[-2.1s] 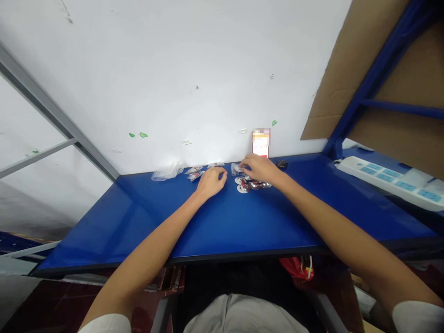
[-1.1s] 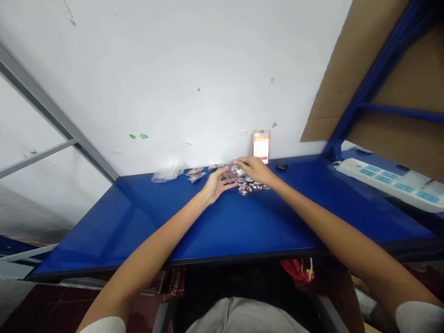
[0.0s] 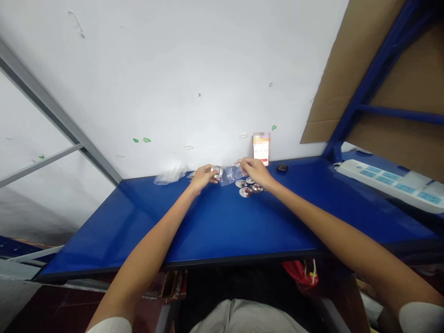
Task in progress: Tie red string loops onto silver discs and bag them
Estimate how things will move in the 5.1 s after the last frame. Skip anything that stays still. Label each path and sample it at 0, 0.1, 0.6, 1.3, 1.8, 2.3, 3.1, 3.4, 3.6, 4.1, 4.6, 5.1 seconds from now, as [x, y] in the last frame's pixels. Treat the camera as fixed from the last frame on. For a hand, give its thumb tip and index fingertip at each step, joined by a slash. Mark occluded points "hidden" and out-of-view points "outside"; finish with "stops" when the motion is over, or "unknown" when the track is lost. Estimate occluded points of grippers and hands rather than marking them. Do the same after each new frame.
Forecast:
clear plastic bag: [232, 174] [231, 174] [235, 163] [237, 162] [236, 164] [229, 164] [168, 170] hidden hidden hidden hidden hidden
clear plastic bag: [198, 179] [198, 179] [198, 179] [198, 179] [198, 179] [198, 179] [198, 179] [198, 179] [200, 177] [210, 163] [227, 172] [232, 168]
silver disc with red string: [217, 172] [217, 173] [240, 185] [238, 187] [238, 187] [238, 187] hidden hidden hidden hidden hidden hidden
silver disc with red string: [196, 180] [196, 180] [196, 180] [196, 180] [196, 180] [196, 180] [196, 180] [196, 180] [200, 176] [210, 165] [229, 171] [234, 171]
left hand: [219, 170]/[218, 171] [223, 175]/[221, 174] [244, 184]/[235, 187] [233, 176]/[237, 177] [222, 167]/[228, 169] [218, 161]/[222, 165] [165, 166]/[157, 163] [197, 173]/[194, 171] [199, 183]/[196, 178] [206, 163]/[209, 165] [220, 164]/[230, 171] [228, 171]/[230, 171]
right hand: [240, 157]/[237, 166] [239, 158]/[237, 168] [247, 148]/[241, 158] [247, 147]/[243, 158] [246, 150]/[243, 161] [237, 161]/[235, 166] [238, 171]/[232, 165] [236, 175]/[230, 172] [235, 178]/[228, 177] [231, 172]/[228, 171] [235, 167]/[238, 177] [235, 164]/[240, 175]

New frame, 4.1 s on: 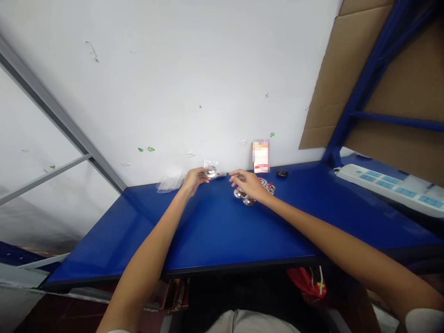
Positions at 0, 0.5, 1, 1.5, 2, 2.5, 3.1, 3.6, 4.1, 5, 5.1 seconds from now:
clear plastic bag: [211, 169] [227, 178] [232, 175] [233, 173] [232, 177] [191, 156] hidden hidden hidden hidden hidden
silver disc with red string: [211, 172] [230, 177] [234, 177] [225, 186] [217, 181] [183, 172] [191, 170] [227, 177] [242, 189] hidden hidden
silver disc with red string: [217, 175] [217, 175] [217, 175] [217, 175] [217, 175] [217, 175] [217, 175] [217, 175] [217, 175] [227, 174] [228, 174]
left hand: [207, 169]/[211, 172] [221, 171]/[230, 177] [229, 177]/[231, 178] [230, 180]/[232, 178] [220, 176]/[221, 176] [191, 164]/[190, 166] [191, 166]/[193, 165] [227, 178]/[230, 178] [242, 192]/[246, 187] [218, 179]/[221, 177] [217, 175]/[220, 175]
right hand: [232, 178]/[228, 177] [235, 173]/[239, 183] [235, 170]/[240, 181] [239, 165]/[235, 168] [240, 168]/[238, 173] [239, 167]/[235, 165] [236, 177]/[232, 172] [231, 182]/[229, 178] [246, 179]/[246, 180] [232, 189]/[231, 193] [233, 188]/[230, 190]

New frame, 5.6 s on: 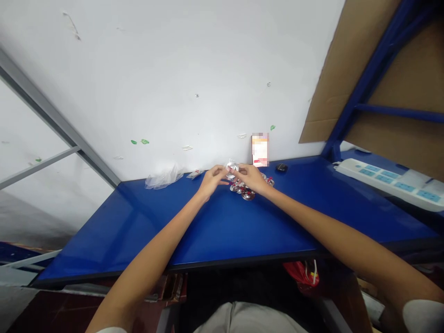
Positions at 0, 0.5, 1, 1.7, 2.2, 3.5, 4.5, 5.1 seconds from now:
clear plastic bag: [231, 169] [228, 170] [230, 172] [233, 169] [233, 169] [235, 159] [236, 155] [234, 159]
silver disc with red string: [232, 168] [232, 168] [234, 171] [236, 168] [234, 170] [230, 182] [221, 183] [229, 186]
left hand: [230, 171]/[229, 171] [217, 165]/[226, 169] [226, 170]/[236, 176] [224, 172]/[230, 172] [221, 169]/[229, 172] [235, 184]/[231, 182] [214, 178]/[220, 177] [221, 175]/[223, 174]
right hand: [230, 171]/[229, 173] [235, 163]/[233, 168] [236, 163]/[237, 172] [237, 160]/[238, 162] [237, 162]/[236, 160] [244, 154]/[247, 150] stops

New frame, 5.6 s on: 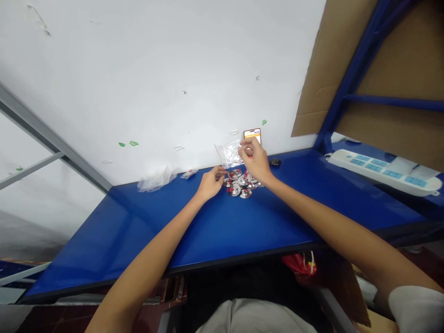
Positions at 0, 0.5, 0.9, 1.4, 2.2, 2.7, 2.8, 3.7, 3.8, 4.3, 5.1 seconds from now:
clear plastic bag: [230, 154] [230, 155] [229, 153] [229, 155] [229, 155] [229, 154] [229, 154] [229, 156] [227, 162] [235, 171] hidden
clear plastic bag: [189, 173] [189, 173] [189, 173] [189, 173] [189, 173] [189, 173] [189, 173] [194, 170] [194, 171] [191, 169] [218, 168]
silver disc with red string: [189, 173] [189, 173] [189, 173] [189, 173] [189, 173] [189, 173] [189, 173] hidden hidden hidden [219, 168]
left hand: [223, 178]/[227, 172] [236, 195]/[237, 186] [235, 192]/[236, 189] [235, 190]/[236, 190] [236, 192]/[236, 189] [236, 192]/[236, 188] [236, 192]/[236, 188] [199, 173]/[197, 170] [196, 175]/[193, 171] [190, 173]/[191, 169] [221, 167]/[222, 165]
right hand: [240, 149]/[241, 146] [240, 148]/[242, 145] [240, 148]/[242, 145] [239, 149]/[241, 147] [239, 149]/[241, 146] [239, 149]/[241, 146] [239, 148]/[241, 146] [239, 151]/[239, 147] [237, 155]/[236, 151] [240, 164]/[242, 166] [223, 170]/[227, 176]

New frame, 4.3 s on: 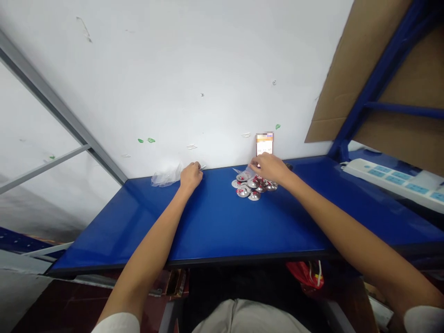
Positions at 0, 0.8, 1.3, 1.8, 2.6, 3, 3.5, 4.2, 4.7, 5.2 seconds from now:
clear plastic bag: [202, 167] [230, 168] [238, 172] [241, 167] [251, 154] [250, 152] [249, 156] [247, 157] stops
silver disc with red string: hidden [231, 169] [239, 171] [229, 182] [214, 169] [211, 173] [213, 176] [213, 176] [216, 179] [216, 177]
left hand: [200, 171]/[202, 168] [232, 168]/[233, 166] [226, 168]/[232, 172] [230, 174]/[235, 174] [220, 166]/[217, 164] [213, 166]/[212, 165] [218, 172]/[216, 168] [217, 175]/[215, 169] [220, 177]/[219, 171] [218, 175]/[219, 170]
right hand: [250, 166]/[253, 168] [233, 171]/[237, 177] [238, 164]/[243, 172] [245, 152]/[247, 158] [259, 144]/[262, 149] [262, 144]/[265, 147] [257, 149]/[261, 152] [252, 151]/[256, 154] stops

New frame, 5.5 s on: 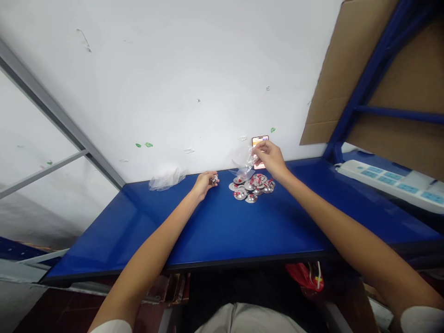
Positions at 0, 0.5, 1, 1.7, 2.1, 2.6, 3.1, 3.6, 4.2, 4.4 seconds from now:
clear plastic bag: [241, 173] [241, 173] [241, 173] [232, 179] [228, 173] [186, 156] [165, 164] [174, 169] hidden hidden
clear plastic bag: [243, 157] [245, 157] [241, 166] [238, 174] [234, 173] [191, 157] [171, 164] [176, 171] hidden hidden
silver disc with red string: [214, 179] [214, 183] [218, 184] hidden hidden hidden hidden hidden [226, 179] [222, 181]
left hand: [216, 178]/[217, 174] [222, 176]/[224, 176] [225, 170]/[228, 181] [232, 181]/[227, 183] [230, 174]/[225, 181] [187, 160]/[185, 163] [164, 166]/[162, 170] [171, 158]/[169, 161] [226, 179]/[227, 174] [228, 181]/[226, 175]
right hand: [252, 150]/[256, 151] [255, 151]/[258, 151] [250, 164]/[248, 159] [240, 172]/[242, 157] [239, 165]/[240, 163] [236, 164]/[239, 167] [237, 169]/[238, 171] [235, 175]/[235, 177] [228, 186]/[224, 179] [227, 187]/[227, 182]

